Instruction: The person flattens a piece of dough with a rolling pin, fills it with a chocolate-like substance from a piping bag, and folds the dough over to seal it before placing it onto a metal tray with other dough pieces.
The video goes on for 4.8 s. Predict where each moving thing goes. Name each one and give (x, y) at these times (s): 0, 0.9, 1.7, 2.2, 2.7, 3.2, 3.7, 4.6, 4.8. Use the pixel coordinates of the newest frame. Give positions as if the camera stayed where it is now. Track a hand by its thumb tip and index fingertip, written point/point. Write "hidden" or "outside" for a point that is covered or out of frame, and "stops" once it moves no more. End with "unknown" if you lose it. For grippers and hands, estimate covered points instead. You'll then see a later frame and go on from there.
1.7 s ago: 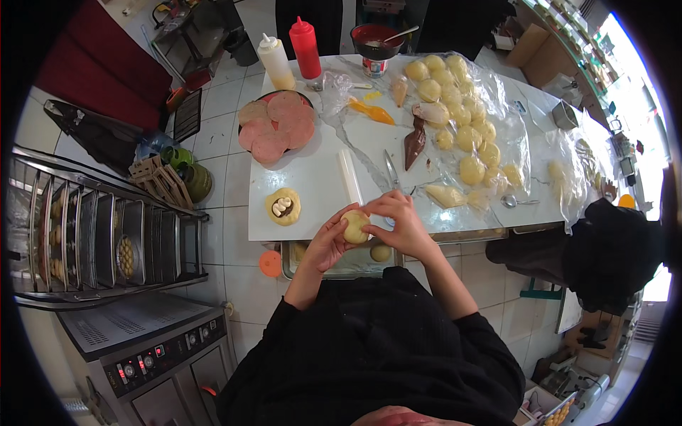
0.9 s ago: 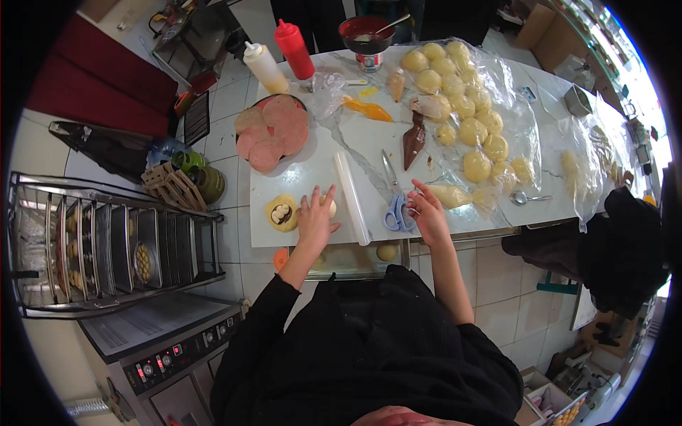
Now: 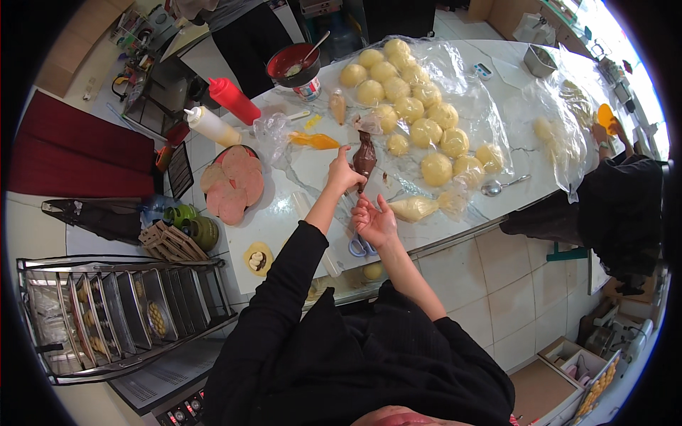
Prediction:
left hand: (365, 181)/(347, 148) (310, 252)/(274, 231) (311, 259)/(275, 232) (279, 278)/(242, 244) (278, 279)/(242, 246) (275, 280)/(240, 251) (274, 279)/(239, 254) (277, 281)/(240, 255) (280, 276)/(245, 245)
right hand: (379, 194)/(362, 193) (296, 265)/(293, 244) (363, 206)/(378, 187) (275, 265)/(253, 231) (285, 242)/(272, 210) (328, 252)/(300, 240) (337, 260)/(313, 251) (381, 211)/(381, 194) (292, 271)/(271, 232)

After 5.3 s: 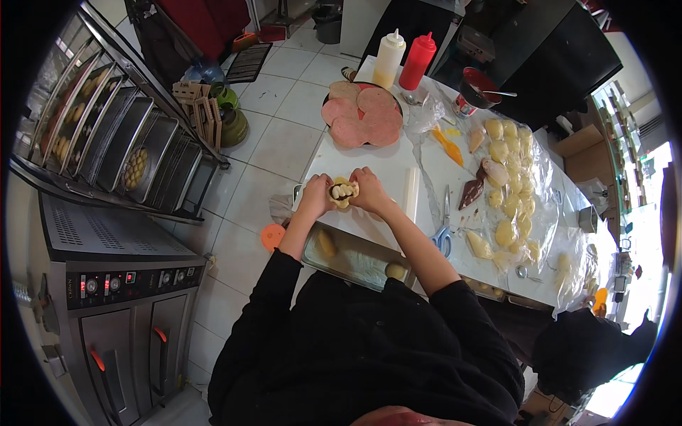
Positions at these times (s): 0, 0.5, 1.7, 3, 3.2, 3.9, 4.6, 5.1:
dough piece with chocolate and white filling: (341, 193) (344, 191) (344, 198) (383, 227) (392, 239) (409, 233) (408, 241) (410, 248)
left hand: (334, 212)/(330, 181) (339, 199)/(340, 182) (334, 196)/(337, 183) (364, 213)/(381, 217) (374, 221)/(390, 230) (399, 238)/(399, 212) (389, 232)/(399, 219) (394, 236)/(411, 228)
right hand: (349, 206)/(350, 179) (348, 198)/(343, 184) (349, 203)/(347, 195) (393, 234)/(392, 224) (402, 242)/(400, 232) (417, 240)/(421, 228) (415, 246)/(417, 236) (419, 250)/(420, 239)

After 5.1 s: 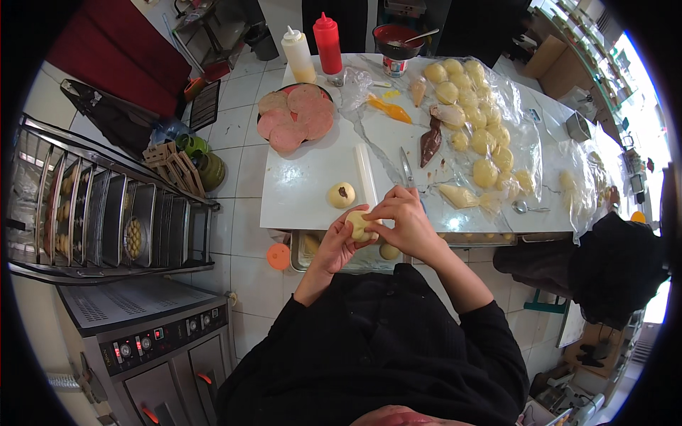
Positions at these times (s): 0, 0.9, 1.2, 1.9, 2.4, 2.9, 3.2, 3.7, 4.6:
dough piece with chocolate and white filling: (359, 226) (359, 225) (362, 227) (352, 222) (353, 225) (346, 221) (347, 228) (342, 234) (295, 201)
left hand: (345, 219)/(366, 205) (343, 223)/(358, 200) (348, 230)/(361, 207) (347, 227)/(349, 202) (342, 228)/(349, 206) (332, 219)/(342, 199) (333, 221)/(347, 208) (334, 231)/(345, 218) (391, 220)/(383, 181)
right hand: (373, 225)/(370, 214) (371, 224)/(366, 215) (371, 228)/(367, 218) (365, 224)/(362, 210) (365, 226)/(361, 215) (354, 223)/(352, 214) (358, 231)/(352, 221) (374, 223)/(375, 202) (417, 209)/(420, 207)

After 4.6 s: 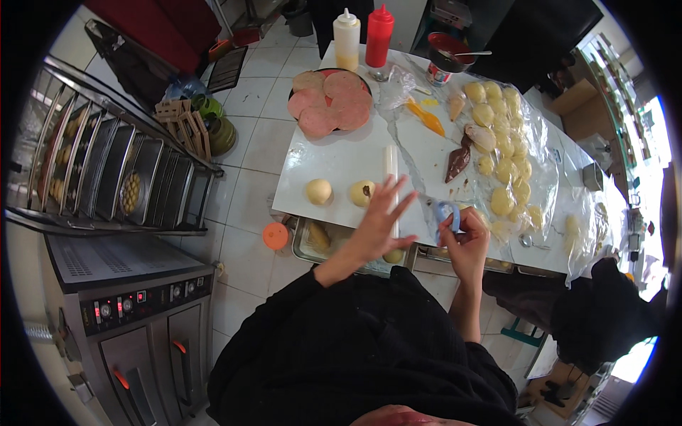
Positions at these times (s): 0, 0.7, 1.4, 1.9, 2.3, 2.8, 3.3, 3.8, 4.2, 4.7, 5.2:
dough piece with chocolate and white filling: (319, 192) (318, 192) (325, 192) (320, 191) (320, 191) (323, 196) (367, 188) (410, 297) (373, 286) (347, 283) (343, 283)
blue-handled scissors: (443, 213) (324, 174) (307, 168) (384, 135) (385, 143) (391, 136) stops
metal baking tray: (346, 245) (346, 245) (346, 245) (346, 245) (346, 245) (346, 245) (345, 248) (353, 255) (345, 279) (339, 286) (340, 283)
left hand: (411, 230)/(414, 191) (331, 211)/(316, 169) (333, 202)/(326, 179) (310, 209)/(287, 178) (259, 214)/(246, 198) (254, 230)/(247, 217) (315, 257)/(312, 254) (335, 282)/(335, 280) (322, 350)/(321, 347) (322, 356)/(321, 353) (322, 355)/(321, 353)
right hand: (441, 226)/(444, 225) (335, 216)/(343, 153) (312, 190)/(328, 169) (372, 149)/(384, 126) (388, 149)/(380, 135) (335, 210)/(313, 190) (379, 194)/(363, 174) (412, 305)/(404, 291) (373, 294)/(367, 279) (351, 291)/(343, 275) (349, 290)/(343, 272)

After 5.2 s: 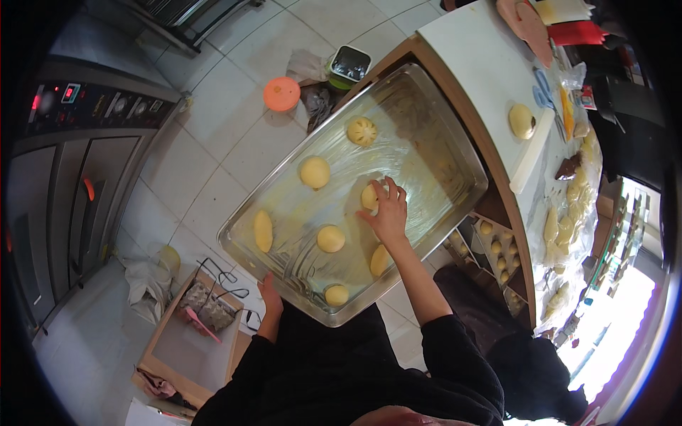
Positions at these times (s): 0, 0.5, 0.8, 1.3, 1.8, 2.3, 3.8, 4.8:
dough bun with chocolate spot: (521, 121) (518, 119) (527, 118) (425, 164) (414, 155) stops
metal baking tray: (353, 193) (356, 188) (356, 189) (355, 190) (355, 191) (354, 191) (352, 196) (386, 167)
right hand: (370, 208)/(380, 182) (514, 137)/(514, 98) (528, 131)/(529, 106) (424, 179)/(425, 156) (413, 167)/(413, 141) (409, 168)/(417, 136) (318, 197)/(301, 174) (374, 239)/(381, 223)

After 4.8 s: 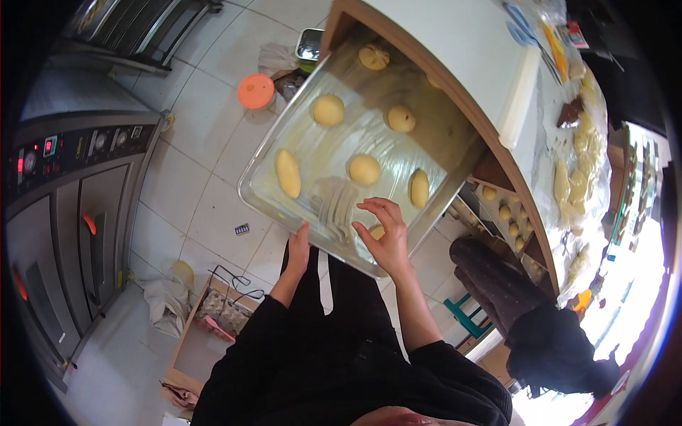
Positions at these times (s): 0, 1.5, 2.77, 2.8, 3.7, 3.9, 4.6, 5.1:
white rolling pin: (520, 98) (511, 76) outside outside outside outside (517, 33) (504, 48)
plain yellow dough ball: hidden (564, 217) (562, 296) (564, 292) (476, 61) (493, 56) stops
left hand: (302, 222)/(303, 215) (460, 95)/(463, 62) outside outside outside (422, 23)/outside outside (459, 23)/(455, 18)
right hand: (358, 224)/(363, 207) (582, 218)/(578, 221) (570, 288)/(583, 277) (572, 290)/(581, 279) (460, 82)/(488, 48) (498, 84)/(547, 58) (527, 41)/(541, 45) (504, 65)/(507, 75)

